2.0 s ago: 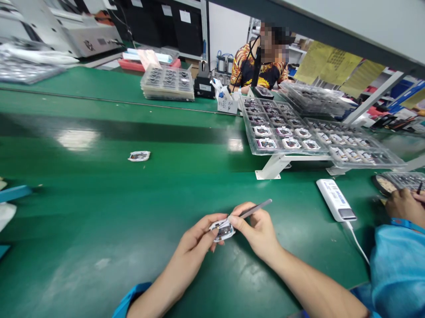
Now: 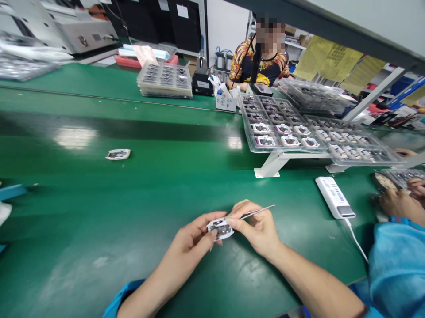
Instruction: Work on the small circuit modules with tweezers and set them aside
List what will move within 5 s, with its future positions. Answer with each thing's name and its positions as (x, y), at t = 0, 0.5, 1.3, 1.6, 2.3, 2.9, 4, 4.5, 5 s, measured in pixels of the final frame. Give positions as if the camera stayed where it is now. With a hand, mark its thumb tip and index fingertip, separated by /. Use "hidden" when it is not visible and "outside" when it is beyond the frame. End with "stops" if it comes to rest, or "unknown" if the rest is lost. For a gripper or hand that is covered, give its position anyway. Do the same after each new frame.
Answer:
metal tweezers: (251, 214) (250, 210) (247, 218) (253, 234) (251, 220) (250, 216) (247, 222) (250, 229) (247, 246)
small white circuit module: (220, 229) (219, 227) (215, 234) (212, 238) (213, 236) (212, 235) (214, 231) (214, 211) (210, 151)
left hand: (224, 230)/(227, 217) (217, 219)/(224, 214) (216, 217)/(221, 221) (218, 221)/(220, 227) (220, 219)/(223, 226) (220, 220)/(221, 228) (217, 219)/(221, 221) (223, 215)/(218, 207) (223, 153)/(215, 145)
right hand: (229, 221)/(231, 222) (229, 216)/(231, 210) (225, 225)/(228, 223) (226, 235)/(226, 237) (229, 225)/(228, 226) (228, 223)/(231, 223) (225, 226)/(225, 226) (227, 230)/(229, 231) (220, 251)/(227, 245)

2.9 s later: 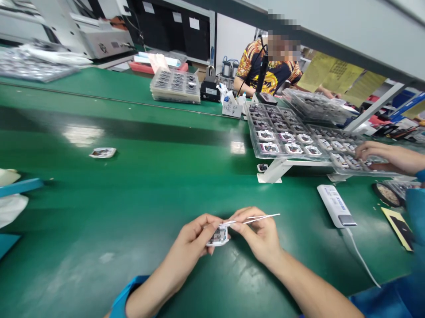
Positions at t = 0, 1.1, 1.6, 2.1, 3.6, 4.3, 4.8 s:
metal tweezers: (254, 219) (250, 225) (254, 232) (250, 248) (260, 210) (249, 225) (254, 218)
small white circuit module: (218, 235) (219, 232) (219, 212) (215, 155) (196, 156) stops
small white circuit module: (262, 168) (262, 168) (262, 168) (262, 168) (230, 200) (220, 223) (223, 228)
left hand: (225, 221)/(224, 230) (222, 220)/(225, 223) (227, 217)/(221, 209) (227, 157)/(221, 150) (229, 193)/(231, 190) (221, 216)/(225, 211) (230, 231)/(232, 217)
right hand: (232, 225)/(235, 225) (230, 227)/(230, 227) (232, 231)/(234, 232) (225, 251)/(232, 246) (244, 209)/(246, 208) (229, 232)/(231, 230) (233, 221)/(234, 222)

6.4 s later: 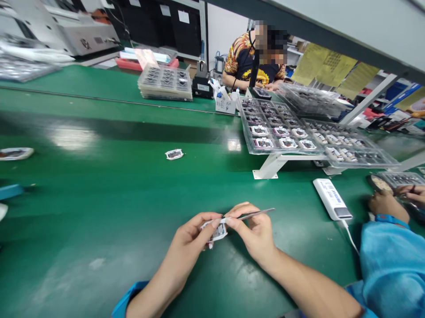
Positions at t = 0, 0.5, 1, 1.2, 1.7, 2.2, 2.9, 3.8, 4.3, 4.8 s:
left hand: (223, 219)/(223, 221) (220, 221)/(221, 220) (219, 216)/(222, 219) (224, 220)/(224, 214) (225, 228)/(225, 218) (223, 229)/(224, 217) (222, 221)/(223, 217) (215, 218)/(222, 219) (218, 226)/(224, 219) (219, 228)/(227, 221)
right hand: (227, 220)/(229, 220) (227, 219)/(229, 218) (223, 226)/(225, 229) (229, 217)/(231, 216) (229, 215)/(233, 214) (230, 214)/(235, 213) (229, 216)/(231, 216) (225, 219)/(227, 219) (227, 216)/(230, 215) (228, 215)/(232, 216)

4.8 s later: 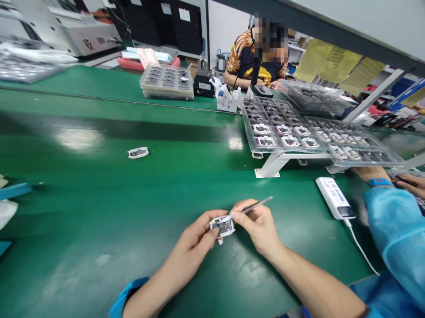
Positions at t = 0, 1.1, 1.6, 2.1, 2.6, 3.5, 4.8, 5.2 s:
metal tweezers: (250, 208) (250, 209) (252, 210) (250, 222) (252, 224) (253, 215) (249, 216) (245, 215)
small white circuit module: (222, 226) (223, 228) (218, 227) (214, 234) (212, 236) (213, 233) (217, 232) (217, 231)
left hand: (222, 226)/(229, 219) (222, 228)/(229, 216) (216, 215)/(223, 216) (219, 216)/(223, 222) (221, 217)/(223, 224) (222, 216)/(221, 226) (222, 218)/(222, 225) (221, 218)/(224, 222)
right hand: (231, 213)/(234, 214) (230, 217)/(233, 216) (232, 214)/(233, 211) (225, 227)/(227, 226) (226, 227)/(226, 230) (230, 220)/(233, 218) (228, 222)/(230, 223) (228, 221)/(231, 219)

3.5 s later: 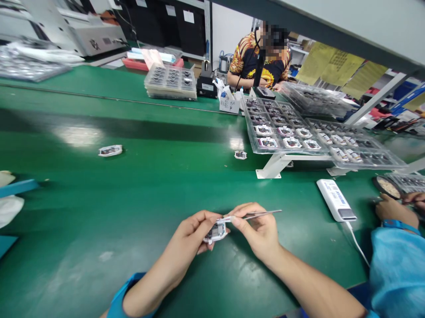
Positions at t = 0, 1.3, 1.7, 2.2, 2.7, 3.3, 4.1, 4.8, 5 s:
metal tweezers: (254, 216) (251, 216) (246, 215) (253, 211) (250, 223) (258, 217) (248, 225) (250, 209) (252, 209)
small white circuit module: (216, 231) (220, 230) (220, 229) (224, 224) (194, 189) (164, 152) stops
small white circuit module: (240, 155) (240, 155) (240, 155) (240, 155) (240, 155) (230, 160) (214, 232) (217, 231) (217, 230)
left hand: (224, 216)/(222, 225) (224, 217)/(224, 225) (223, 218)/(225, 222) (230, 234)/(226, 218) unknown
right hand: (232, 220)/(235, 217) (230, 221)/(232, 223) (230, 221)/(233, 219) (234, 213)/(236, 212) (231, 222)/(229, 220) (235, 218)/(239, 216) (226, 228)/(226, 230) (231, 214)/(233, 215) (233, 212)/(235, 213)

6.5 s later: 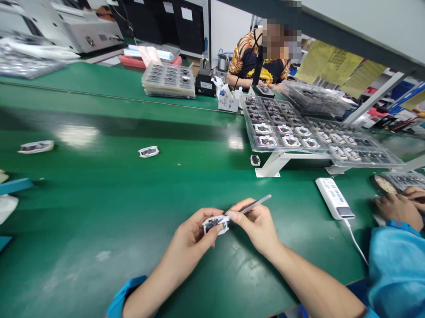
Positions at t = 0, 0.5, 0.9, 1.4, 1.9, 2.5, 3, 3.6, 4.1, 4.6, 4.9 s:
left hand: (226, 224)/(225, 218) (221, 223)/(225, 219) (223, 226)/(225, 217) (221, 218)/(223, 215) (217, 216)/(223, 215) (218, 222)/(225, 218) (222, 226)/(227, 219) (219, 223)/(226, 222) (222, 230)/(230, 224) (215, 216)/(223, 214) (216, 215)/(224, 219)
right hand: (229, 214)/(232, 212) (232, 212)/(235, 212) (231, 215)/(233, 215) (228, 216)/(231, 216) (229, 218)/(231, 218) (228, 216)/(231, 215) (229, 215)/(232, 215) (227, 222)/(227, 225) (228, 222)/(230, 224) (232, 212)/(234, 209) (228, 217)/(231, 214)

